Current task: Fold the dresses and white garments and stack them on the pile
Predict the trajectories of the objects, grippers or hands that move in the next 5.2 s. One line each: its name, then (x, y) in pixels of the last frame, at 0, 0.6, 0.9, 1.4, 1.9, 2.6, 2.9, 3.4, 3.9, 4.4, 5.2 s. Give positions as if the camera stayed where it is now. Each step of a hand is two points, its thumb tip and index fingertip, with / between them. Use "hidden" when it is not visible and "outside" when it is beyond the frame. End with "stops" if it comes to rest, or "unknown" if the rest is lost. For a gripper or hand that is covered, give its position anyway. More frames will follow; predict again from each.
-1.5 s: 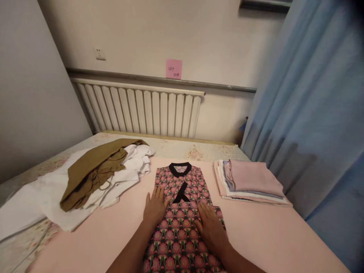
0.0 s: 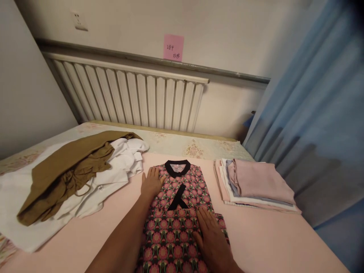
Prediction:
left hand: (165, 176)/(158, 167) (151, 178)/(150, 171) (168, 228)/(170, 210) (171, 254)/(171, 231) (169, 255)/(171, 232) (169, 254)/(170, 231) (169, 253)/(170, 230) (169, 252)/(170, 231) (204, 270)/(202, 245) outside/(194, 248) outside/(170, 262)
right hand: (196, 231)/(196, 212) (195, 232)/(196, 212) (196, 232)/(197, 213) (197, 234)/(198, 214) (182, 269)/(181, 241) outside/(203, 256) outside/(212, 268) outside/(215, 272) outside/(216, 272) stops

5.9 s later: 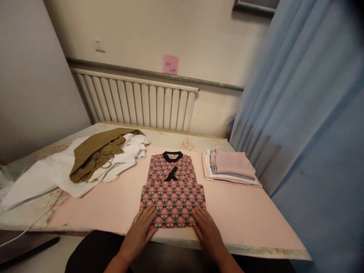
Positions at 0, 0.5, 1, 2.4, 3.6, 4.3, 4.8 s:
pink patterned dress with black collar: (172, 188) (172, 188) (172, 188) (173, 188) (172, 188) (172, 189) (173, 196)
left hand: (156, 227)/(158, 210) (142, 224)/(151, 213) (144, 222)/(149, 213) (144, 222)/(150, 213) (144, 222)/(150, 213) (144, 222)/(149, 213) (139, 231)/(146, 221)
right hand: (197, 224)/(192, 211) (205, 222)/(196, 212) (205, 223)/(196, 213) (205, 223)/(196, 212) (205, 223)/(196, 212) (205, 223)/(196, 213) (210, 225)/(203, 219)

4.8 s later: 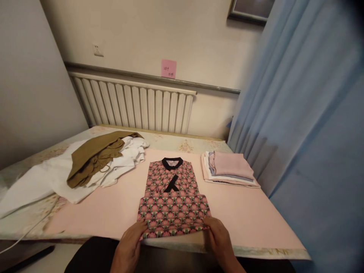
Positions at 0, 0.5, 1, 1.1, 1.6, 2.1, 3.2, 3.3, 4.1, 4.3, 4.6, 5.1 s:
pink patterned dress with black collar: (173, 199) (173, 213) (173, 193) stops
left hand: (139, 236)/(147, 226) (135, 240)/(140, 230) (153, 173)/(152, 176) (153, 174)/(153, 177) (151, 178)/(151, 176) (173, 199)/(174, 189) (162, 200)/(161, 191) (168, 200)/(166, 190) (178, 207)/(178, 194) (175, 208)/(176, 195) (179, 209)/(176, 195) (178, 210)/(176, 195)
right hand: (210, 228)/(204, 221) (225, 230)/(221, 227) (195, 169)/(195, 171) (194, 171)/(196, 171) (197, 175)/(196, 171) (176, 200)/(175, 191) (190, 202)/(191, 193) stops

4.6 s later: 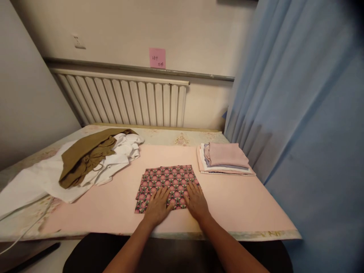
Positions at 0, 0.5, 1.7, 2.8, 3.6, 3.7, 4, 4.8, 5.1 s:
left hand: (174, 202)/(171, 189) (173, 203)/(170, 189) (174, 201)/(171, 189) (173, 201)/(171, 189) (168, 202)/(169, 190) (168, 202)/(169, 190) (160, 202)/(160, 191) (149, 205)/(150, 194) (151, 202)/(153, 192)

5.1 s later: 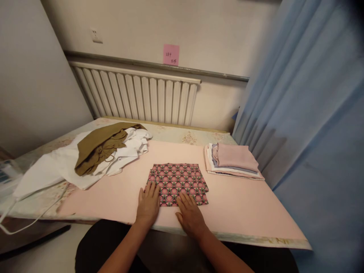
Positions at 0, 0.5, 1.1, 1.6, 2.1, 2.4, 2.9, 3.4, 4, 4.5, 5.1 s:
left hand: (159, 196)/(160, 186) (172, 201)/(170, 189) stops

